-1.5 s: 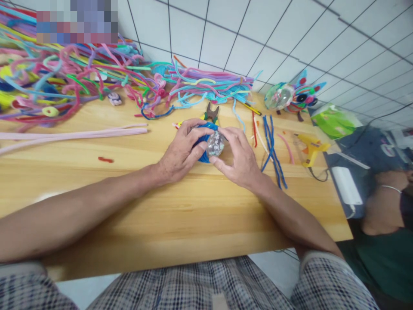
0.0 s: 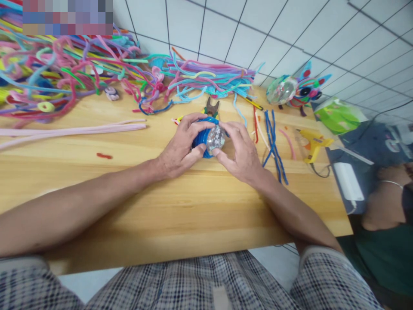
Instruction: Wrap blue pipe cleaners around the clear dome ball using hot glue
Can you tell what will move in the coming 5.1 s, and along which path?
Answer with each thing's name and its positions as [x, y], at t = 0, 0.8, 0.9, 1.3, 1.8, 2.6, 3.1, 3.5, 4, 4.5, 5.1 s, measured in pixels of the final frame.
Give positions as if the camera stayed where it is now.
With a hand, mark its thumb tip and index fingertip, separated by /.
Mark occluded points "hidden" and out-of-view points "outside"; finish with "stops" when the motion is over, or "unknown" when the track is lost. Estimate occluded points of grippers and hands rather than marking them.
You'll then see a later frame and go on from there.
yellow hot glue gun: [316, 143] [316, 143] [316, 143] [316, 143] [316, 143] [316, 143] [316, 143] [321, 139] [328, 134] [250, 146] [242, 149]
right hand: [213, 151]/[214, 123] [210, 154]/[214, 124] [210, 154]/[214, 124] [210, 155]/[211, 126] [210, 156]/[211, 127] [210, 155]/[212, 126] [291, 151]/[292, 157] unknown

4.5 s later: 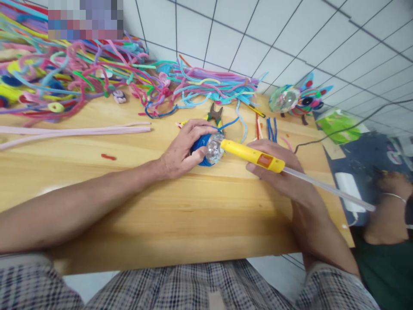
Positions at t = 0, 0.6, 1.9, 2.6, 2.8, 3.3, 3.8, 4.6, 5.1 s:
yellow hot glue gun: [254, 157] [246, 159] stops
right hand: [244, 165]/[244, 157] [242, 167]/[241, 163] [241, 168]/[242, 166] [241, 168]/[245, 167] [241, 168]/[246, 166] [241, 169]/[246, 168] stops

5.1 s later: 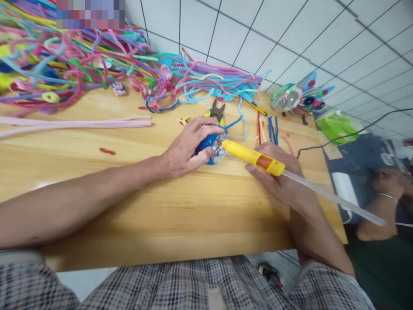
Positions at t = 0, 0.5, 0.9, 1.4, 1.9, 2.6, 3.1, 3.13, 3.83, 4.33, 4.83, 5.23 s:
yellow hot glue gun: [254, 158] [256, 156] [256, 157] [256, 156] [255, 159] [257, 155] [280, 155] [293, 152] [318, 150] [321, 151] stops
right hand: [247, 166]/[251, 168] [247, 164]/[252, 167] [246, 165]/[252, 168] [247, 164]/[253, 168] [246, 167]/[252, 169] [246, 163]/[254, 167] [262, 163]/[265, 164] [269, 159]/[269, 158] [303, 150]/[304, 158] [309, 162]/[309, 161] [230, 136]/[220, 129] [230, 139]/[219, 131]

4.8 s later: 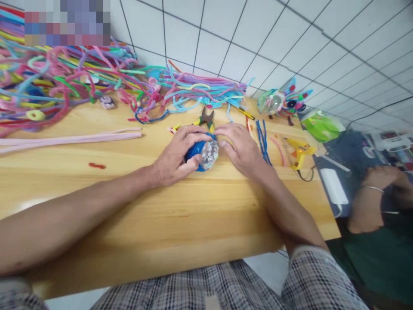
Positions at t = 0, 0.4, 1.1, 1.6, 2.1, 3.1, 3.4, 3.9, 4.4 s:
left hand: [201, 155]/[211, 140] [202, 155]/[211, 139] [202, 156]/[210, 137] [208, 163]/[212, 142] [209, 167]/[212, 138] [206, 162]/[213, 141] [205, 160]/[213, 140] [201, 154]/[212, 140] [201, 151]/[212, 142]
right hand: [219, 142]/[209, 135] [219, 145]/[209, 138] [198, 172]/[207, 133] [208, 168]/[208, 135] [211, 168]/[207, 135] [209, 168]/[206, 134] [205, 168]/[205, 134] stops

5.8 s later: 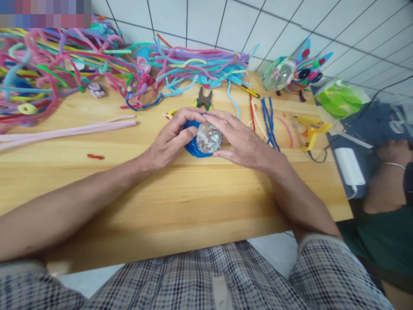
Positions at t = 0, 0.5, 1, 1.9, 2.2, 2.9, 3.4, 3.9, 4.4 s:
right hand: [209, 156]/[197, 119] [209, 155]/[195, 117] [208, 155]/[195, 118] [208, 157]/[195, 116] [205, 160]/[196, 114] [208, 159]/[198, 112] [208, 160]/[203, 111] stops

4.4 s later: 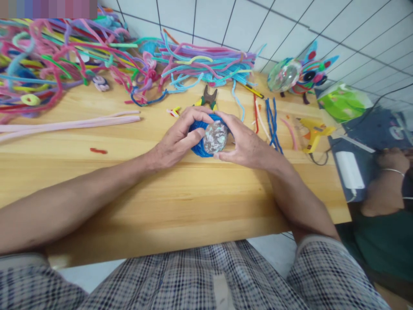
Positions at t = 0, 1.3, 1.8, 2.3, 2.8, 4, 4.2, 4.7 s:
left hand: [205, 132]/[213, 124] [206, 134]/[215, 125] [205, 134]/[215, 126] [207, 145]/[215, 125] [207, 142]/[216, 125] [207, 135]/[214, 125] stops
right hand: [215, 155]/[207, 112] [206, 150]/[201, 114] [207, 149]/[201, 114] [205, 148]/[201, 113] [206, 149]/[201, 114] [206, 152]/[207, 108] [204, 152]/[213, 104] [206, 154]/[214, 121]

